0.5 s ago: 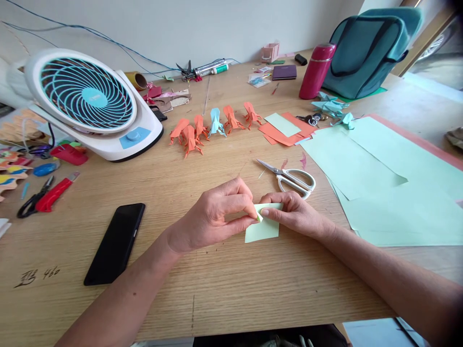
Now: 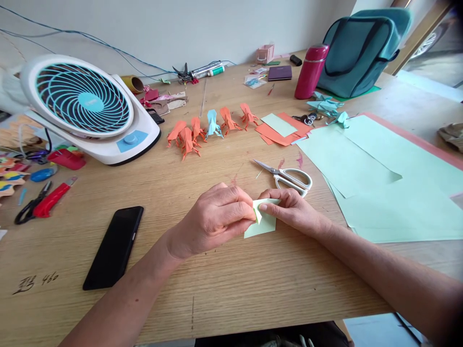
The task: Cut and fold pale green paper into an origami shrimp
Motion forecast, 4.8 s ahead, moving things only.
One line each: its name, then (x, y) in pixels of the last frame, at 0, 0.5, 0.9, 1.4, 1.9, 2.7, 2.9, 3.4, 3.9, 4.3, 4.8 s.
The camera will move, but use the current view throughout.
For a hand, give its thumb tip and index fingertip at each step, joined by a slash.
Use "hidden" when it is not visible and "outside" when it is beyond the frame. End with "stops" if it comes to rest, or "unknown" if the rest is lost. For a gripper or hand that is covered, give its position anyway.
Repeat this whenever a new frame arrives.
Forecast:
left hand: (252, 216)/(256, 225) (252, 212)/(252, 219) (252, 210)/(256, 209) (251, 210)/(254, 208) (256, 210)/(255, 198) (251, 209)/(257, 195) (251, 209)/(255, 197) (251, 209)/(260, 198) (255, 215)/(273, 211) (256, 214)/(272, 203) (257, 213)/(260, 186)
right hand: (258, 209)/(258, 213) (258, 210)/(259, 213) (257, 213)/(256, 214) (258, 209)/(259, 212) (256, 208)/(258, 213) (255, 218)/(255, 214) (254, 217)/(255, 214) (257, 224)/(252, 218) (256, 226)/(259, 229) (251, 222)/(268, 227) (253, 217)/(263, 221)

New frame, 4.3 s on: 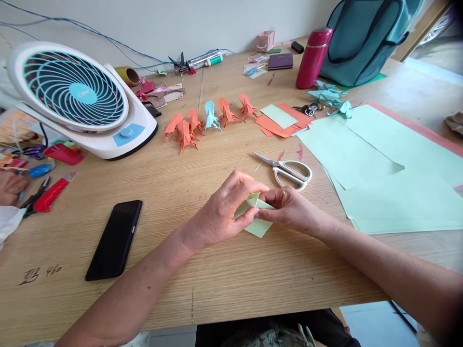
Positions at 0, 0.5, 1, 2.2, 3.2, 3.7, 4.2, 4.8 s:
small pale green folded paper: (258, 219) (257, 215) (257, 212) (256, 214) (256, 214) (256, 213) stops
left hand: (253, 206)/(270, 194) (255, 205)/(258, 178) (255, 205)/(257, 185) (257, 204)/(256, 191) (254, 200)/(255, 191) (254, 198)/(252, 188) (252, 198)/(249, 186) (247, 195)/(246, 180)
right hand: (249, 214)/(266, 219) (251, 209)/(262, 213) (251, 208)/(258, 213) (251, 212)/(259, 217) (251, 211)/(261, 217) (249, 212)/(259, 214) (251, 212)/(262, 215) (251, 212)/(264, 214)

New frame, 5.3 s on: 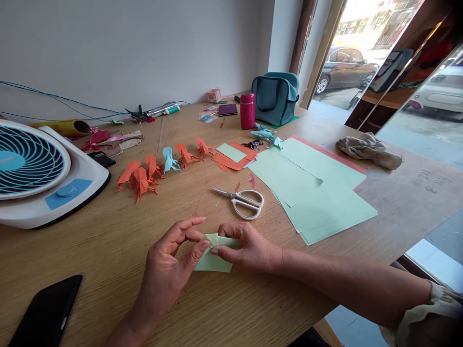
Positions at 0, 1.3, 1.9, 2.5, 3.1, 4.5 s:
small pale green folded paper: (215, 254) (219, 253) (220, 260) (218, 262) (216, 265) (216, 249)
left hand: (206, 239)/(202, 222) (219, 244)/(212, 252) (219, 245)/(215, 250) (219, 245)/(213, 256) (218, 246)/(213, 256) (187, 228)/(194, 228)
right hand: (211, 254)/(224, 252) (215, 253)/(224, 256) (215, 254)/(225, 258) (215, 260)/(225, 263) (211, 267)/(218, 267) (213, 250)/(226, 252)

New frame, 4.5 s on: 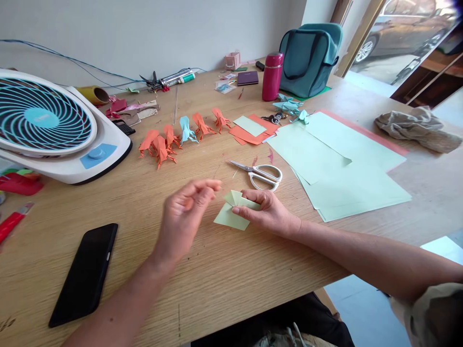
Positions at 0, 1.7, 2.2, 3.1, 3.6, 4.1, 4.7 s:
small pale green folded paper: (234, 213) (232, 213) (231, 217) (236, 215) (230, 213) (223, 204) (226, 203)
right hand: (231, 213)/(242, 217) (230, 214)/(239, 213) (228, 214)/(239, 215) (227, 215)/(242, 218) (227, 217)/(241, 221) (230, 211)/(238, 218) (246, 201)/(241, 207)

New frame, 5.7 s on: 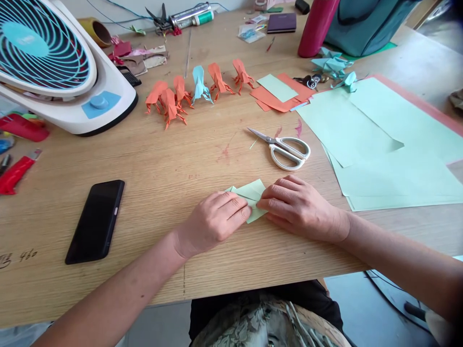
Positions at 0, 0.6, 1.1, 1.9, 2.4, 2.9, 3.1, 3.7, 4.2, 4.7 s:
left hand: (244, 213)/(252, 212) (239, 213)/(243, 216) (242, 213)/(244, 217) (245, 203)/(244, 209) (244, 201)/(244, 206) (242, 201)/(245, 201) (239, 200)/(245, 202) (248, 228)/(262, 212) (265, 247)/(263, 210) (265, 245)/(262, 209)
right hand: (268, 207)/(263, 208) (271, 205)/(273, 209) (271, 204)/(278, 211) (268, 203)/(275, 208) (266, 201)/(274, 206) (266, 200)/(272, 205) (266, 199)/(273, 205) (267, 199)/(272, 205) (288, 203)/(278, 204) (290, 214)/(272, 211)

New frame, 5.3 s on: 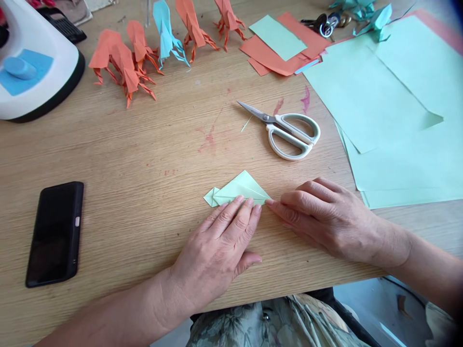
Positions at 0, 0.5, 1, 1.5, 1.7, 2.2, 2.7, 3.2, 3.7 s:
small pale green folded paper: (241, 190) (242, 190) (241, 191) (242, 191) (242, 192) (241, 191) (242, 195) (240, 198) (240, 202)
left hand: (263, 252)/(260, 208) (258, 254)/(258, 210) (250, 259)/(245, 212) (250, 261)/(247, 211) (249, 265)/(247, 211) (246, 258)/(245, 212) (244, 258)/(242, 213) (235, 250)/(237, 214) (227, 246)/(230, 210)
right hand: (290, 216)/(272, 209) (286, 217)/(274, 211) (289, 218)/(266, 205) (279, 224)/(259, 207) (282, 224)/(262, 208) (286, 220)/(271, 208) (286, 221)/(271, 211) (283, 221)/(271, 221) (277, 240)/(262, 238)

